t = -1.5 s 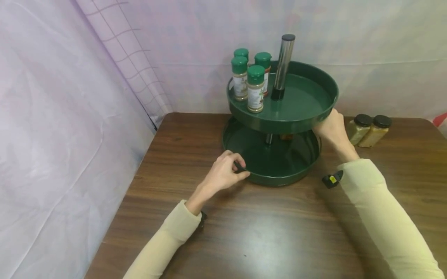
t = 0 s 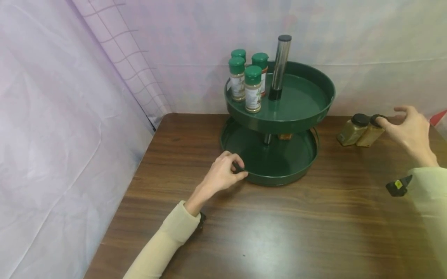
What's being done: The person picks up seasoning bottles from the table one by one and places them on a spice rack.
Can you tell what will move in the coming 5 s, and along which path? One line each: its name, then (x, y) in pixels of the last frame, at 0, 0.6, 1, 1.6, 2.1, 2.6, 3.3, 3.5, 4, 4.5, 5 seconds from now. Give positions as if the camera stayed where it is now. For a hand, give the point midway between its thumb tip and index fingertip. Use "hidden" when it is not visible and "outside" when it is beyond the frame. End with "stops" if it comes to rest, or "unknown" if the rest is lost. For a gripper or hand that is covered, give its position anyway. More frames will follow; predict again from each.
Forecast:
black-capped jar of tan spice: (372, 132) (371, 131) (376, 132) (398, 117) (363, 111) (336, 115) (308, 132) (305, 134) stops
right hand: (386, 112) (378, 122) (386, 123) (412, 101) (379, 97) (347, 103) (316, 113) (313, 115) (313, 119) (312, 117) (331, 107)

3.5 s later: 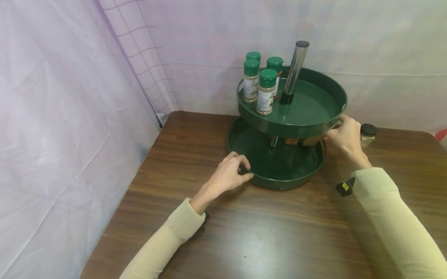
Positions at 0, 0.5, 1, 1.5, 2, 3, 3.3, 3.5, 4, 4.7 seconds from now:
black-capped jar of green herbs: (366, 136) (366, 136) (366, 136) (366, 136) (366, 136) (360, 140) (360, 141) (362, 139) (363, 133) (330, 140)
right hand: (321, 121) (321, 125) (320, 123) (341, 114) (374, 118) (363, 131) (365, 131) (369, 129) (372, 121) (338, 126)

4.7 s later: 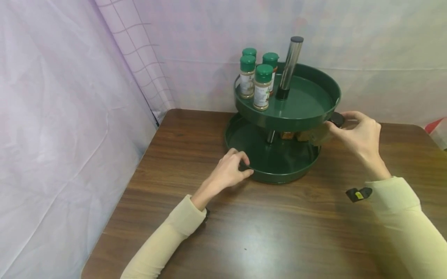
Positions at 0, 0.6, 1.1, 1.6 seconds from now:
black-capped jar of green herbs: (324, 130) (299, 140) (289, 142) (288, 142)
right hand: (332, 120) (306, 130) (297, 129) (295, 130)

